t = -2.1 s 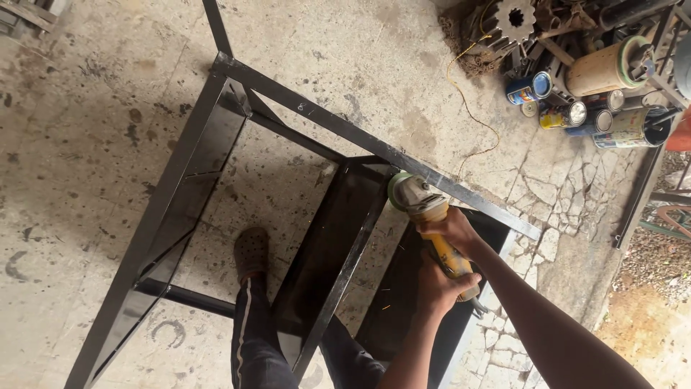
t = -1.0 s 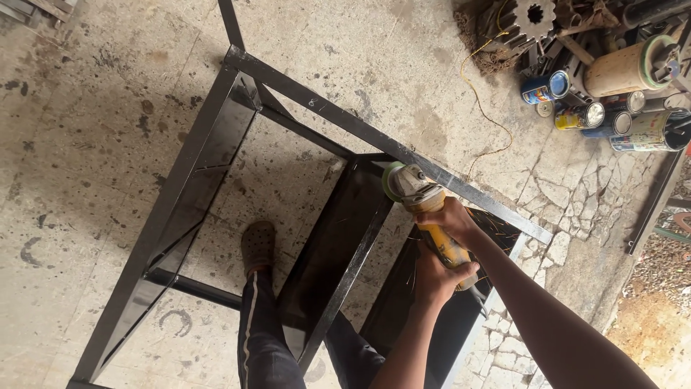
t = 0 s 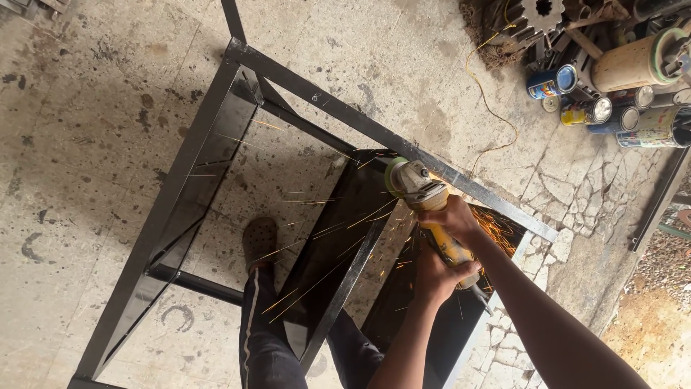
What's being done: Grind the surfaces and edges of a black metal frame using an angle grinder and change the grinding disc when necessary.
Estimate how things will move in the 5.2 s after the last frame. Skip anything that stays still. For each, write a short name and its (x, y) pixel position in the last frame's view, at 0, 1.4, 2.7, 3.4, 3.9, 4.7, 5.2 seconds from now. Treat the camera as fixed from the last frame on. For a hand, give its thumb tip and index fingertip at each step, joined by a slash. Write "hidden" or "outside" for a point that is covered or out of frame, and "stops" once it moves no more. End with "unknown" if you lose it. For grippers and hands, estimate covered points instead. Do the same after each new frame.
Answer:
yellow angle grinder: (436, 221) (432, 223) (432, 221) (427, 218) (425, 214) stops
left hand: (476, 264)/(445, 229) (477, 265)/(446, 234) (477, 263)/(443, 230) (473, 259)/(434, 231) (470, 256)/(429, 228) (469, 260)/(432, 230) (468, 256)/(425, 222)
right hand: (419, 220)/(425, 218) (416, 224)/(423, 206) (418, 220)/(424, 222) (410, 219)/(415, 206) (410, 215)/(414, 210) (414, 216)/(415, 208) (407, 214)/(410, 205)

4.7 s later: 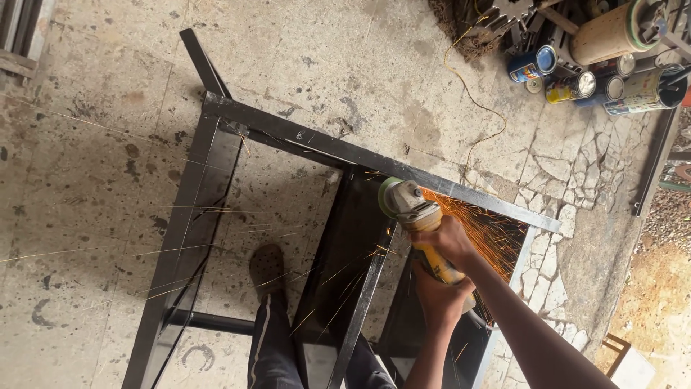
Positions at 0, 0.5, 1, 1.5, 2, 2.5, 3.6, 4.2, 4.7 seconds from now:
yellow angle grinder: (425, 238) (421, 235) (420, 231) (416, 232) (421, 235) (414, 229) (415, 228) (410, 224) (412, 214)
left hand: (475, 276)/(434, 250) (474, 273)/(426, 244) (472, 269)/(425, 240) (470, 267)/(422, 239) (475, 274)/(431, 244) (469, 266)/(417, 236) (467, 261)/(419, 236) (453, 261)/(416, 235) (453, 253)/(416, 233)
right hand: (414, 240)/(415, 230) (406, 239)/(409, 228) (405, 238)/(412, 231) (401, 237)/(403, 222) (407, 241)/(411, 232) (399, 238)/(403, 224) (402, 232)/(421, 233) (397, 228)/(398, 222) (397, 214)/(397, 208)

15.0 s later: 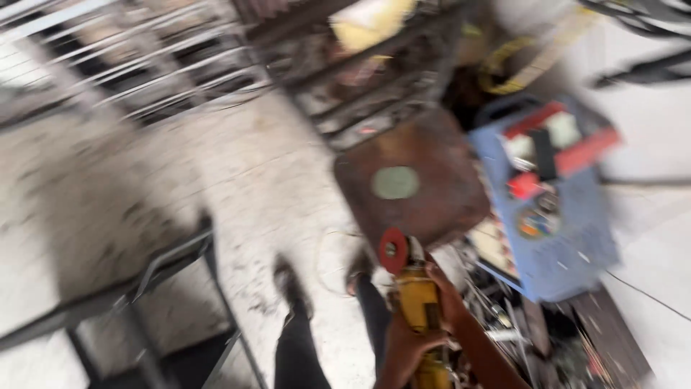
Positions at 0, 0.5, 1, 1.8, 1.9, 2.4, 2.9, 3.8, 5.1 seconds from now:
yellow angle grinder: (418, 303) (362, 256) (335, 232) hidden hidden hidden hidden hidden (398, 185)
black metal shelf frame: (124, 340) (124, 340) (124, 340) outside outside outside outside outside hidden
left hand: (442, 333)/(420, 299) (389, 308)/(371, 280) outside outside outside outside outside outside unknown
right hand: (428, 267)/(410, 255) (390, 241)/(399, 222) (359, 222)/(377, 196) (86, 331)/(117, 319) (81, 334)/(104, 329) outside outside outside outside

